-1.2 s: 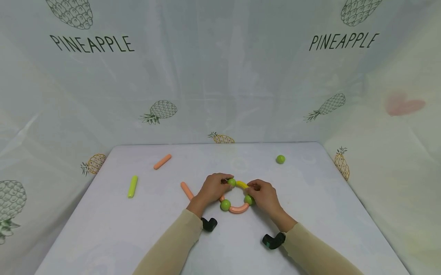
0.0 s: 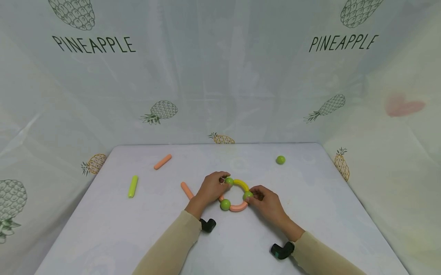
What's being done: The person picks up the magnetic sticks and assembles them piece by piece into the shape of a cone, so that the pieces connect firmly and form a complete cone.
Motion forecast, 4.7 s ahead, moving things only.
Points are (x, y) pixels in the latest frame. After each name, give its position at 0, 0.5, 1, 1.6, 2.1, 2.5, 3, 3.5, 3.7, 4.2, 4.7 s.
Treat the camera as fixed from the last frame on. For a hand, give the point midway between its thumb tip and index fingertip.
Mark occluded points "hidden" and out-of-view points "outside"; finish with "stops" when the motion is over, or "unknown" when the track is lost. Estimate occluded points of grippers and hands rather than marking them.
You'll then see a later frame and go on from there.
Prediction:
straight orange magnetic stick: (187, 192) (187, 192) (187, 192) (187, 193) (186, 188) (180, 183) (180, 182) (181, 183) (182, 183) (183, 177) (198, 172)
left hand: (232, 182) (218, 181) (197, 182) (190, 191) (186, 191) (175, 186) (177, 185) (178, 186) (178, 186) (180, 181) (200, 177)
right hand: (249, 198) (249, 197) (248, 193) (246, 190) stops

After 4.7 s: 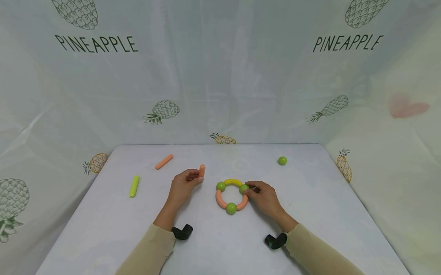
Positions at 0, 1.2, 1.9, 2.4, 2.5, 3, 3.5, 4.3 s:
straight orange magnetic stick: (201, 173) (222, 177) (225, 174) (230, 174) (230, 174) (240, 183) (240, 183) (225, 172)
left hand: (201, 177) (223, 182) (223, 183) (221, 183) (223, 183) (228, 181) (238, 185) (227, 178)

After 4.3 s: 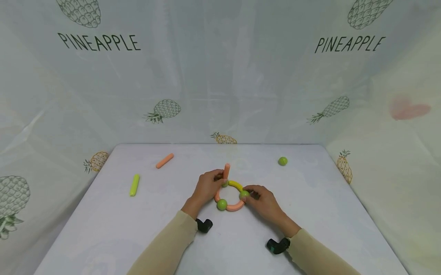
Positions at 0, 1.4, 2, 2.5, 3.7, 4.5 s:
straight lime green magnetic stick: (134, 185) (134, 185) (134, 185) (134, 185) (140, 185) (149, 177)
left hand: (228, 178) (220, 177) (179, 174) (140, 177) (136, 188) (146, 181)

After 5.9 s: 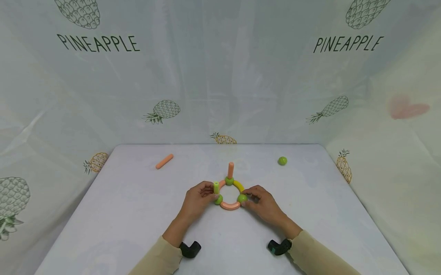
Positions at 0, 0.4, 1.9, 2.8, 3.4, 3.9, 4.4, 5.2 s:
straight orange magnetic stick: (231, 170) (231, 170) (242, 176) (244, 176) (244, 176) (248, 176) stops
straight lime green magnetic stick: (216, 189) (218, 190) (218, 182) (220, 180) (219, 180) (223, 176) (223, 172) (223, 171)
left hand: (218, 193) (220, 194) (218, 189) (219, 188) (219, 187) (222, 183) (217, 179) (175, 161)
right hand: (243, 201) (242, 201) (238, 210) (237, 210) (248, 193) (247, 186) (246, 188) (246, 190)

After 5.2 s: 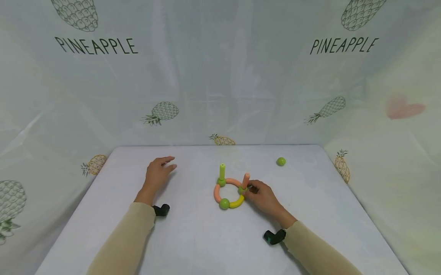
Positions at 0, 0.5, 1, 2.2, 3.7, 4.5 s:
straight orange magnetic stick: (164, 163) (165, 161) (166, 164) (172, 163) (223, 195) (217, 189)
left hand: (173, 163) (162, 163) (161, 166) (169, 167) (224, 201) (219, 198)

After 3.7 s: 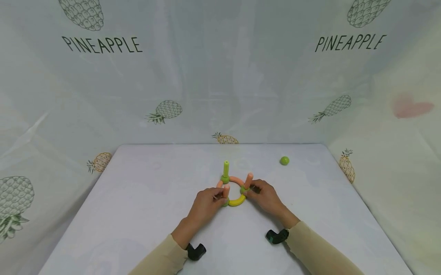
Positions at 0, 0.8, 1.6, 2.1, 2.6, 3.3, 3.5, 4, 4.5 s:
straight orange magnetic stick: (226, 193) (221, 188) stops
green magnetic ball: (285, 160) (285, 160) (285, 160) (285, 160) (284, 161) (282, 160) (282, 160) (279, 158) (262, 155)
right hand: (245, 192) (245, 198) (254, 191) (284, 162) (289, 157) (287, 160) (285, 161) (281, 159) (264, 156)

